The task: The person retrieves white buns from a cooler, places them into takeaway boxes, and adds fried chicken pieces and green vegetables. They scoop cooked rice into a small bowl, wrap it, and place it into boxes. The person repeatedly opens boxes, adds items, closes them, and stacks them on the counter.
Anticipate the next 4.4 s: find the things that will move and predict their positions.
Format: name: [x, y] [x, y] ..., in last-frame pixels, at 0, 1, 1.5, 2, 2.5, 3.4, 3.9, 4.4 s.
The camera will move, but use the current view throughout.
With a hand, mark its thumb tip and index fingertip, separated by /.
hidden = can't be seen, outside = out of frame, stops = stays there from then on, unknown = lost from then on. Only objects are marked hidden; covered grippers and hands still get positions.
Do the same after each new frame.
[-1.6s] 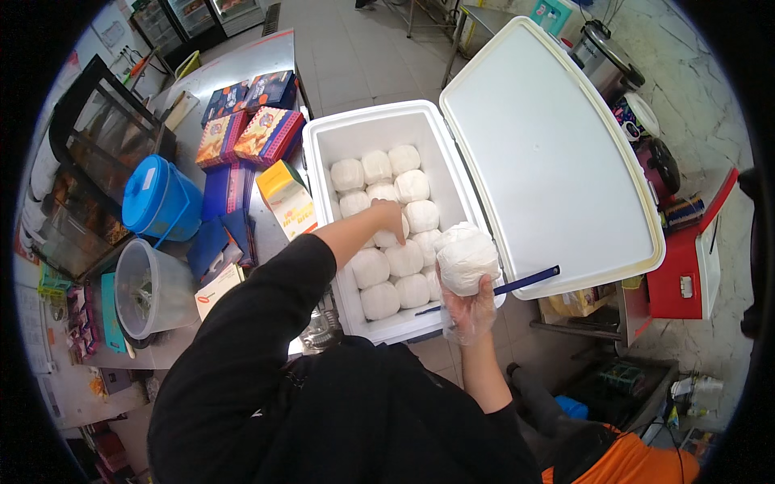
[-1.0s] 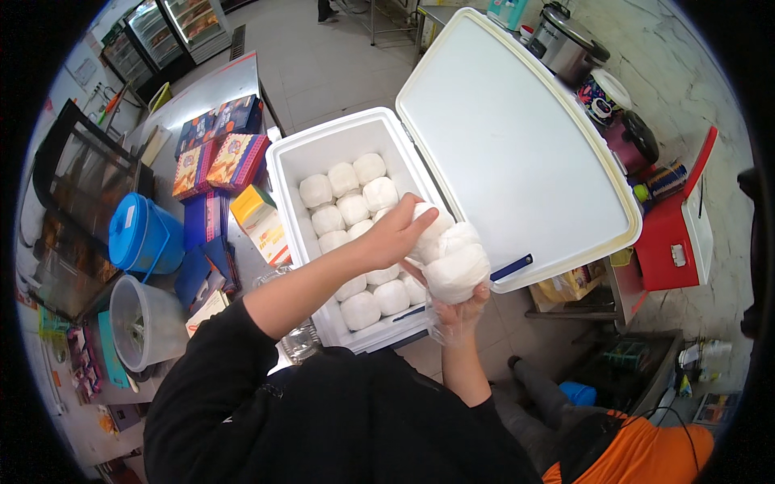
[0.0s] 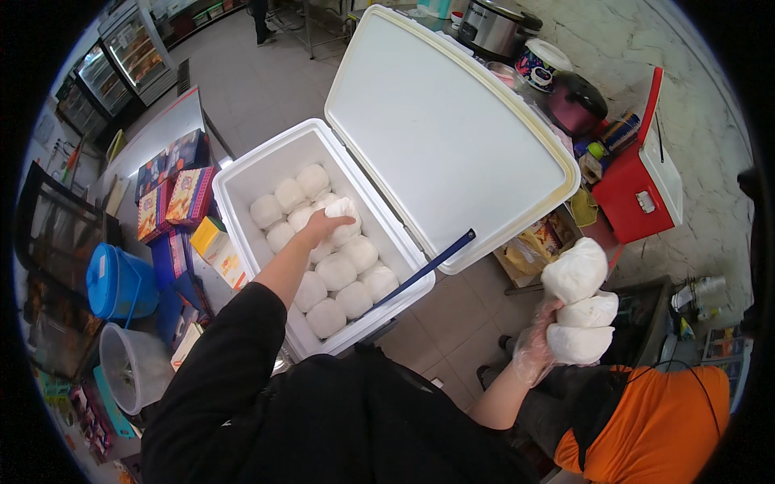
white wrapped bun: [579, 342] [519, 298] [121, 413] [98, 415] [100, 388] [82, 397] stops
white wrapped bun: [587, 310] [516, 259] [100, 407] [95, 412] [104, 392] [102, 402] stops
white wrapped bun: [575, 271] [481, 226] [94, 394] [98, 422] [108, 401] [97, 398] stops
white wrapped bun: [340, 214] [204, 280] [168, 444] outside outside [91, 452] [79, 422] [77, 402]
white wrapped bun: [346, 231] [219, 277] [183, 446] [154, 477] outside [86, 443] [76, 421] hidden
left hand: [354, 219]/[339, 214] [217, 298]/[229, 234] [168, 455]/[169, 424] outside/[157, 483] outside unknown
right hand: [591, 331]/[590, 296] [528, 298]/[508, 246] [122, 393]/[100, 372] [95, 402]/[97, 398] [98, 377]/[104, 372] [88, 398]/[86, 385] [76, 425]/[74, 414] [88, 412]/[84, 409]

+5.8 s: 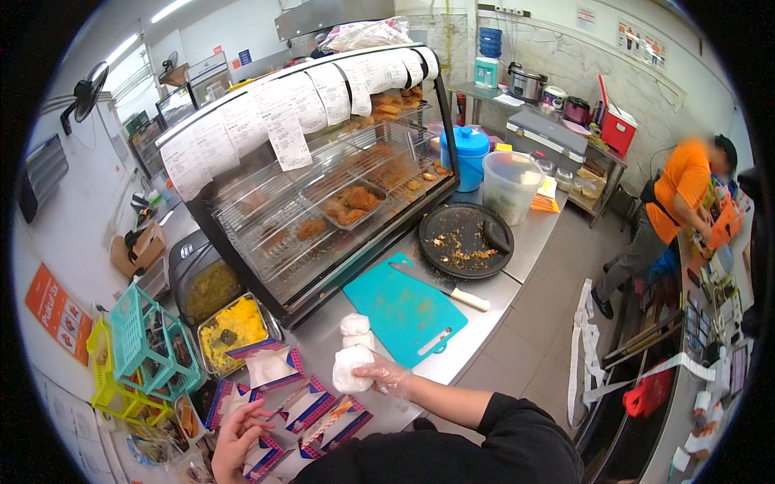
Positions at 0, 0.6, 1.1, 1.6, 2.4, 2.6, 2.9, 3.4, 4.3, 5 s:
white wrapped bun: [358, 341] [358, 341] [358, 341] [358, 341] [358, 341] [358, 341] [358, 341] [358, 341] [333, 426] [334, 417]
white wrapped bun: [355, 325] [355, 325] [355, 325] [355, 325] [322, 380] [295, 396] [302, 407] [292, 391] [299, 388] [299, 388]
white wrapped bun: [354, 369] [329, 408] outside [275, 464] stops
pink and blue takeaway box: [260, 457] [260, 457] [287, 461] [272, 462] stops
pink and blue takeaway box: [306, 405] [306, 405] [306, 405] [306, 405] [288, 402] [274, 394] [282, 393] [287, 399] [297, 389] [297, 389]
left hand: [261, 427]/[259, 401] outside outside/[281, 476] outside [309, 417]/[297, 401] [300, 410]/[284, 398] [290, 405]/[282, 395] [302, 410]/[296, 404] [347, 439]/[345, 430] [419, 416]/[411, 400]
right hand: [348, 372]/[340, 354] [329, 400]/[316, 395] outside/[285, 483] [288, 462]/[285, 444] [325, 381]/[308, 383] [291, 404]/[279, 398] [292, 411]/[279, 408] [303, 399]/[295, 389] [336, 435]/[324, 420] [487, 338]/[478, 323]

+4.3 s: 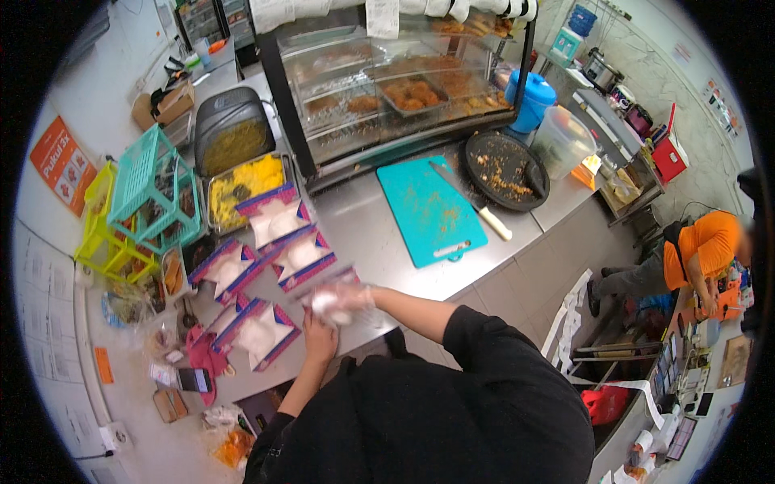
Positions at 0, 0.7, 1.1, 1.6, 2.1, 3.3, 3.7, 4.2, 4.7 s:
navy and orange takeaway box: hidden hidden hidden hidden [559, 114] [539, 189] [509, 138] [454, 144] [449, 161]
navy and orange takeaway box: hidden hidden hidden hidden hidden hidden [560, 129] [559, 116] [561, 174]
left hand: [333, 326]/[334, 315] [411, 321]/[410, 301] [518, 222]/[510, 199] [541, 143]/[533, 137] [569, 142]/[564, 134] [514, 204]/[509, 203] [526, 155]/[512, 160] [467, 171]/[463, 159] [547, 169]/[546, 183]
right hand: [326, 315]/[318, 297] [508, 259]/[502, 244] [606, 198]/[603, 195] [561, 139]/[563, 136] [564, 111]/[565, 110] [560, 152]/[548, 167] [565, 116]/[566, 122] [564, 114]/[565, 113] [555, 206]/[549, 212]

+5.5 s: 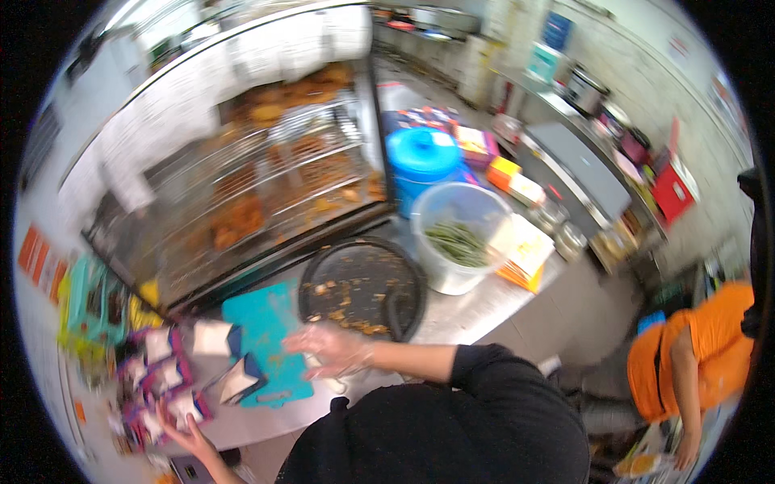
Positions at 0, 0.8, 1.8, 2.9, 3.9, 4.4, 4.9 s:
gray cooler lid with white underside: [576, 169] [587, 138] [610, 127] [572, 171] stops
white wrapped bun: hidden hidden [580, 211] [339, 361] [220, 444] [222, 431] [226, 424]
white wrapped bun: hidden hidden [586, 223] [368, 326] [207, 330] [198, 333] [204, 328]
left hand: [184, 414]/[158, 404] [559, 179]/[560, 173] [587, 221]/[576, 207] [353, 371]/[336, 341] [217, 452]/[218, 435] [214, 434]/[217, 420] [235, 412]/[228, 400]
right hand: [312, 374]/[297, 349] [616, 173]/[619, 163] [637, 152]/[641, 144] [362, 292]/[349, 315] [216, 341]/[209, 327] [199, 342]/[199, 337] [229, 435]/[210, 418]

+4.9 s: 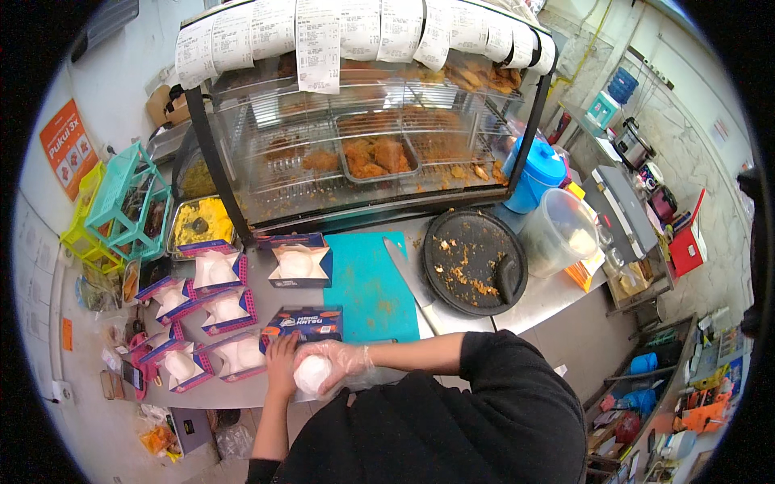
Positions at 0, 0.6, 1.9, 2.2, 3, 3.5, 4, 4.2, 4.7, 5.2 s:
white wrapped bun: [312, 374] [303, 297] [288, 307] stops
navy and orange takeaway box: [304, 324] [296, 299] [289, 307] [289, 307] [289, 307] [279, 308] [276, 308] [290, 309] stops
green sauce packet: hidden hidden [558, 192] [411, 266] [279, 252] [287, 257] stops
green sauce packet: hidden hidden hidden [435, 302] [288, 358] [271, 314] hidden hidden hidden hidden
fried chicken fillet: hidden hidden hidden hidden hidden hidden hidden hidden [516, 137] [477, 247]
left hand: [306, 362]/[299, 347] [312, 326]/[307, 309] [396, 295]/[389, 282] [428, 279]/[414, 262] [285, 340]/[274, 332] [278, 323]/[269, 315] [291, 344]/[277, 328] [297, 348]/[282, 333] [370, 319]/[362, 308] [388, 318]/[382, 304]
right hand: [318, 387]/[295, 364] [309, 314]/[300, 295] [566, 203]/[568, 201] [433, 262]/[433, 263] [293, 267]/[292, 264] [279, 320]/[279, 311] [302, 303]/[297, 301] [469, 122]/[472, 122] [524, 146]/[524, 143] [494, 78]/[501, 72]

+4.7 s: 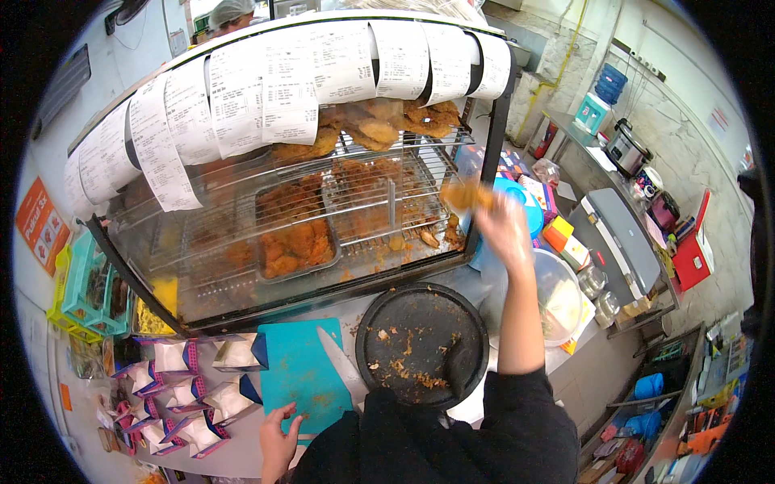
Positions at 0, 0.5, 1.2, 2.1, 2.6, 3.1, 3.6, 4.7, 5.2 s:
fried chicken fillet: [465, 195] [424, 332] [424, 332] [310, 378] [320, 389] stops
fried chicken fillet: hidden [439, 115] [304, 378] [296, 376] stops
white-handled kitchen knife: [344, 370] [344, 370] [344, 370] [336, 367] [333, 365] [320, 389] [324, 382] [315, 396] [328, 380]
left hand: [299, 419]/[292, 407] [317, 419]/[311, 405] [309, 431]/[310, 417] [330, 393]/[306, 365] [303, 374]/[289, 346] [314, 341]/[315, 333] [320, 335]/[318, 327] [307, 348]/[305, 330] [282, 348]/[285, 329]
right hand: [474, 208]/[476, 202] [435, 112]/[446, 101] [322, 395]/[307, 375] [341, 395]/[350, 372] [363, 395]/[366, 385] [341, 404]/[352, 404] [346, 397]/[356, 398] [337, 414]/[347, 414] [354, 404]/[368, 405]

